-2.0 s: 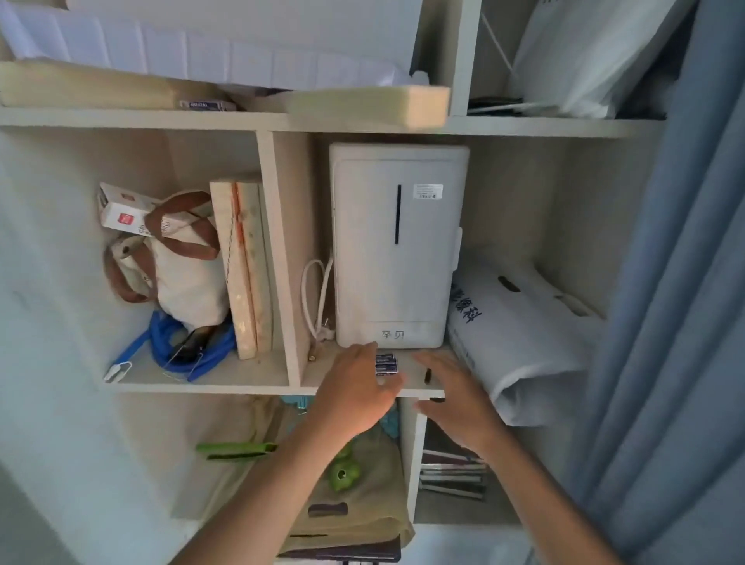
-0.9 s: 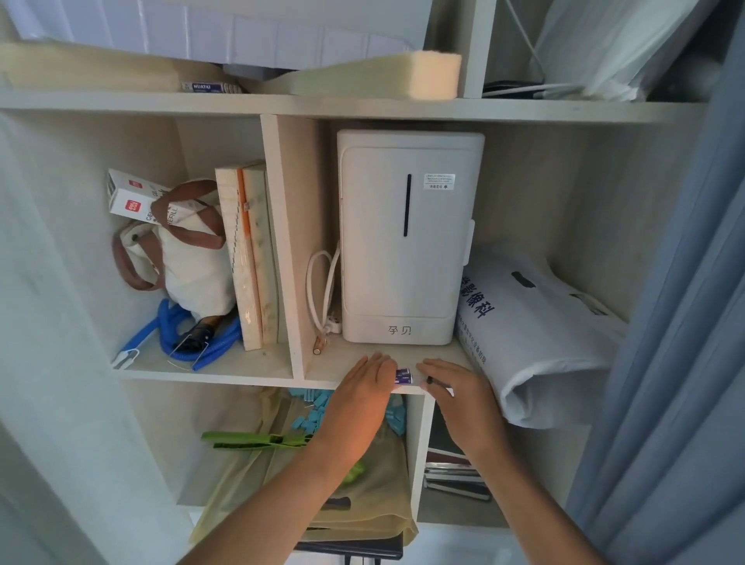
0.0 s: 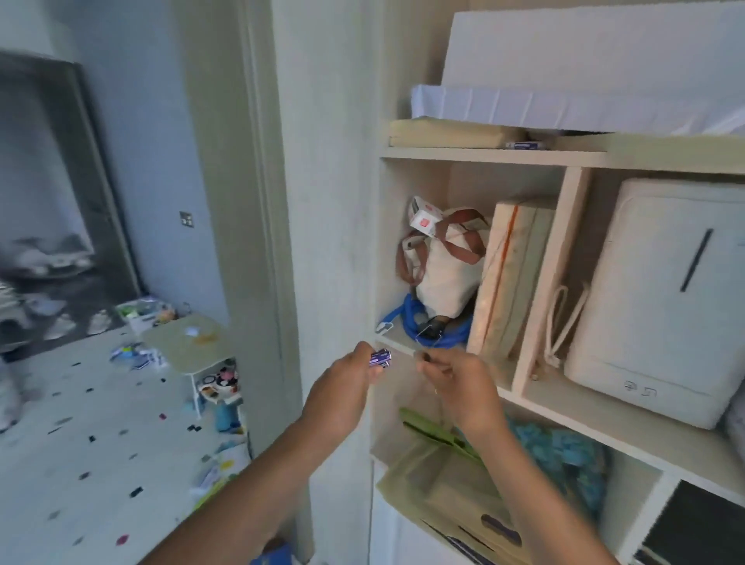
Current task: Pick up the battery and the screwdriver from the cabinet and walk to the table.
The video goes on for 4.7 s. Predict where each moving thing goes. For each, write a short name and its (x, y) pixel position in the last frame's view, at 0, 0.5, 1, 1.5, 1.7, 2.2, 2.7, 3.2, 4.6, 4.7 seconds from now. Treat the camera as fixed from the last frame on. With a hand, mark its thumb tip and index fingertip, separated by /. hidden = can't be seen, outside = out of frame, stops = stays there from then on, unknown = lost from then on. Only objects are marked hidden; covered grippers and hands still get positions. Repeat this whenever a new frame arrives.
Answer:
dark blue AA battery: (381, 353) (66, 377) outside outside (1, 291) (35, 263) (82, 253) (123, 262) hidden hidden
dark blue AA battery: (381, 358) (65, 381) outside outside (1, 293) (34, 264) (81, 254) (122, 263) (181, 342) (181, 342)
dark blue AA battery: (381, 362) (65, 386) outside outside (1, 296) (33, 266) (80, 255) (121, 264) (179, 343) (179, 343)
small black-handled screwdriver: (433, 361) (141, 373) (40, 357) (46, 297) (41, 281) (59, 257) (101, 248) (129, 256) (186, 329) (186, 327)
left hand: (372, 364)/(369, 364) (50, 393)/(47, 391) outside outside outside (26, 273)/(26, 263) (77, 254)/(78, 253) (118, 263)/(122, 262) (174, 338)/(184, 341) (174, 339)/(185, 340)
right hand: (418, 364)/(414, 362) (137, 379)/(128, 382) (36, 362)/(41, 364) (44, 302)/(40, 301) (38, 287)/(36, 287) (55, 260)/(55, 260) (98, 251)/(98, 251) (130, 260)/(123, 256) (187, 329)/(187, 327) (188, 327)/(188, 325)

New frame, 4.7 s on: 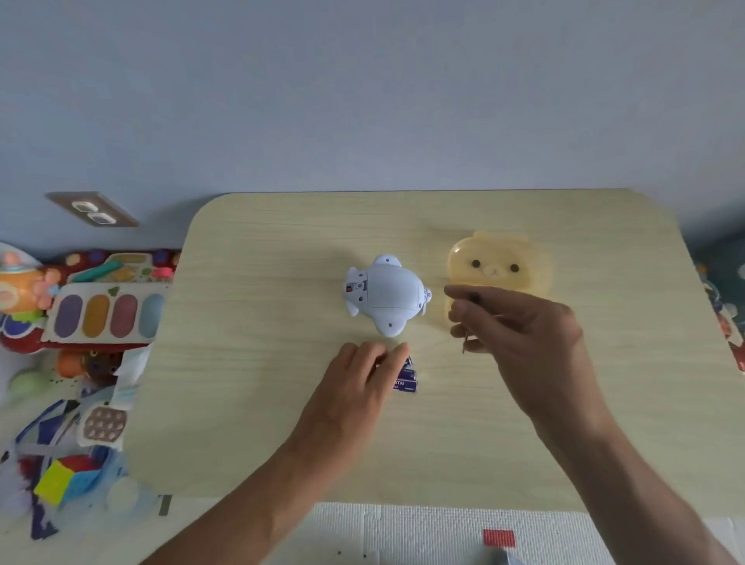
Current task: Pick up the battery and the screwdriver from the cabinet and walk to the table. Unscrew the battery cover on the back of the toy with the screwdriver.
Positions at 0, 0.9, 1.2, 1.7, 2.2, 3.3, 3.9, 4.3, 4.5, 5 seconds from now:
dark blue AA battery: (404, 386) (394, 397) stops
small black-handled screwdriver: (470, 317) (457, 300) (437, 278) (364, 261) (362, 267) (356, 266) (356, 270) (346, 274) (350, 270) (374, 267)
left hand: (352, 384)/(396, 347) (399, 420)/(388, 345) (367, 349)/(343, 291) (386, 305)/(371, 260) (386, 304)/(377, 271) (388, 301)/(377, 270) (385, 303)/(374, 269) (386, 301)/(376, 275) (386, 302)/(377, 272) (387, 305)/(375, 266)
right hand: (460, 303)/(450, 293) (464, 275)/(449, 261) (431, 266)/(422, 244) (370, 244)/(362, 225) (365, 253)/(356, 232) (355, 257)/(351, 240) (356, 255)/(344, 228) (344, 263)/(344, 251) (357, 258)/(345, 231) (379, 260)/(380, 224)

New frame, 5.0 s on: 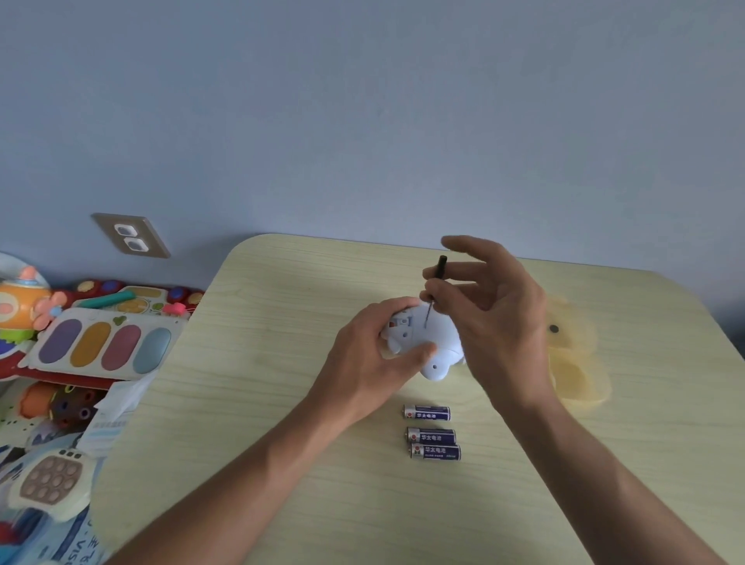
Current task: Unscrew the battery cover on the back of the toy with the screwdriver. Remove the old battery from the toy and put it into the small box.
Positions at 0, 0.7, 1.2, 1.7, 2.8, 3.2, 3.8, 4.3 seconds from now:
small black-handled screwdriver: (435, 287) (487, 430) (500, 446) stops
light blue battery cover: (436, 332) (440, 334) (434, 333) (428, 333) (433, 340) (434, 337) (449, 315) (587, 453)
left hand: (430, 344)/(421, 301) (432, 354)/(424, 301) (432, 355)/(424, 304) (433, 353)/(415, 329) (440, 357)/(423, 329) (440, 358)/(427, 326) (437, 362)/(428, 314) (438, 362)/(430, 310)
right hand: (437, 284)/(445, 246) (487, 436)/(479, 424) (459, 332)/(431, 319) (451, 314)/(398, 317) (449, 320)/(389, 321) (441, 318)/(398, 321) (436, 337)/(425, 297) (571, 480)/(558, 439)

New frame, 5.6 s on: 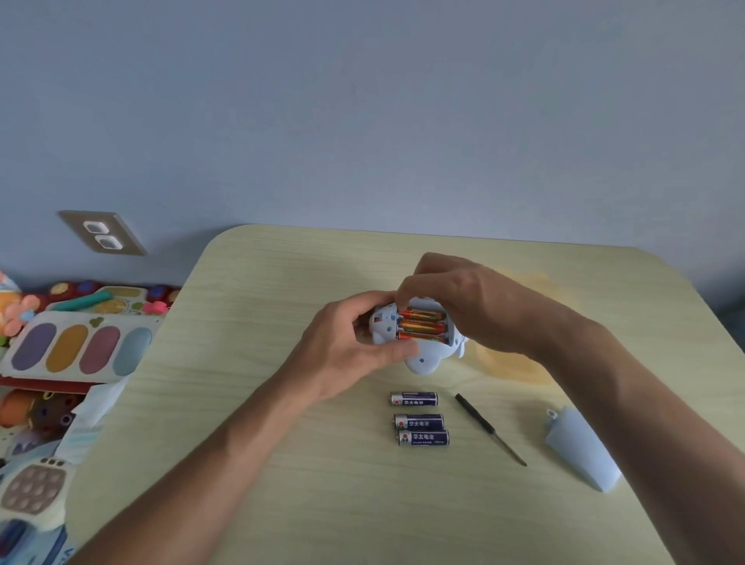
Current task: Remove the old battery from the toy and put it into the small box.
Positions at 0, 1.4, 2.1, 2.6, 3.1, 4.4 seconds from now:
orange AA battery: (421, 315) (517, 315) (532, 363) stops
orange AA battery: (421, 335) (421, 338) (421, 341) (420, 339) (419, 332) (396, 333)
left hand: (419, 349)/(408, 306) (416, 351)/(404, 297) (416, 358)/(404, 297) (420, 355)/(404, 296) (416, 337)/(403, 296) (418, 345)/(431, 299)
right hand: (431, 304)/(399, 308) (510, 291)/(516, 288) (491, 308)/(494, 310) (432, 321)/(420, 316) (416, 369)/(424, 282) (424, 313)/(424, 308)

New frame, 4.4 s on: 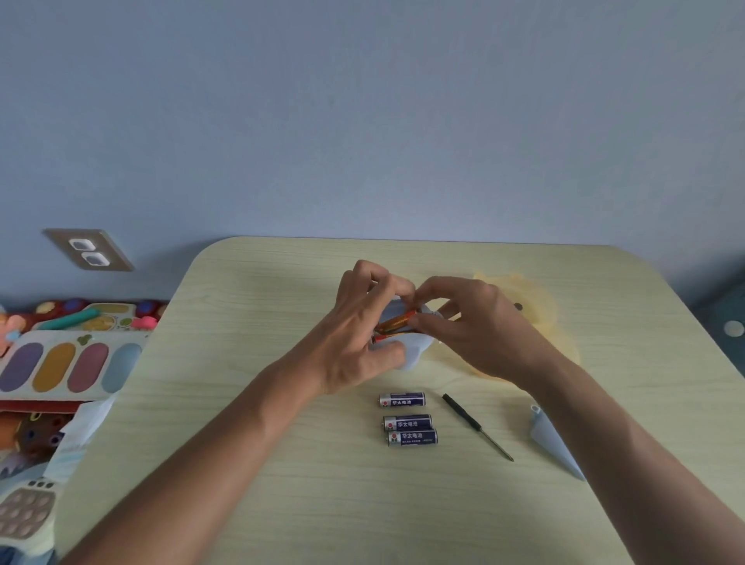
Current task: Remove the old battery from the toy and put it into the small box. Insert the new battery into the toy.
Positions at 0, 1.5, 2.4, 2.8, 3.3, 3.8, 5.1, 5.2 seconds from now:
dark blue AA battery: (403, 400) (403, 400) (403, 400) (403, 400) (403, 400) (403, 400) (406, 373) (425, 336)
light blue animal toy: (403, 332) (399, 332) (395, 337) (397, 336) (399, 332) (400, 334) (392, 323) (388, 325)
orange AA battery: (397, 320) hidden hidden hidden (498, 359) stops
orange AA battery: (382, 337) (403, 337) (397, 336) (396, 332) (484, 331) (484, 359) stops
left hand: (403, 347)/(415, 302) (399, 349)/(398, 296) (401, 347)/(397, 292) (402, 347)/(396, 296) (401, 349)/(400, 296) (398, 349)/(398, 297) (404, 339)/(393, 291) (402, 340)/(392, 291)
right hand: (409, 316)/(409, 311) (437, 313)/(405, 315) (421, 326)/(384, 338) (396, 342)/(389, 324) (477, 308)/(492, 304) (471, 335)/(485, 336) (413, 378)/(386, 370) (433, 348)/(414, 329)

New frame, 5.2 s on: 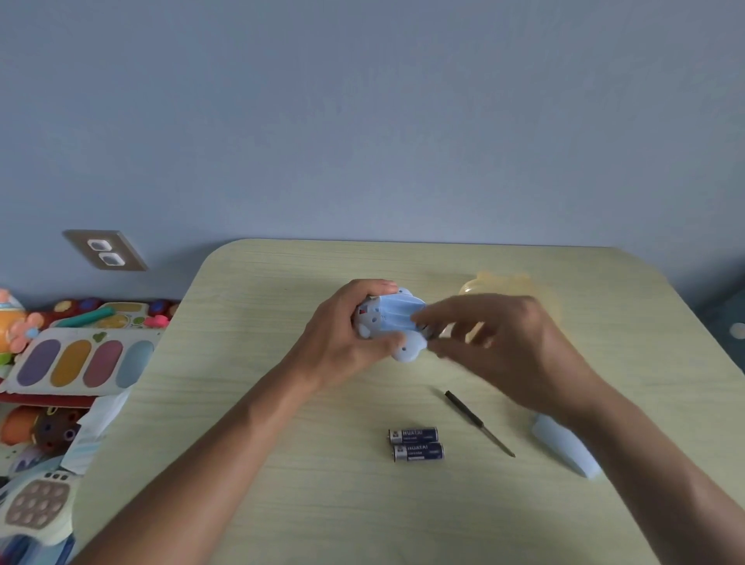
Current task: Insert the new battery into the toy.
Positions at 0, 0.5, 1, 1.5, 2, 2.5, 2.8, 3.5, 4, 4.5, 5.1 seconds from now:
dark blue AA battery: (428, 331) (410, 295) (402, 301) (394, 306) (403, 312) (405, 313) (405, 312) (398, 311) (398, 310) (398, 309) (406, 313)
dark blue AA battery: (413, 436) (413, 436) (413, 436) (413, 436) (413, 436) (413, 436) (404, 417) (414, 318) (413, 319) (400, 318) (408, 328)
right hand: (435, 342)/(417, 324) (416, 299)/(426, 289) (404, 302)/(392, 291) (400, 309)/(399, 307) (416, 320)/(405, 313) (400, 426)/(383, 413) (402, 419)/(388, 414) (418, 320)/(431, 309) (413, 327)/(415, 317) (409, 327)/(414, 329) (400, 468)/(375, 430)

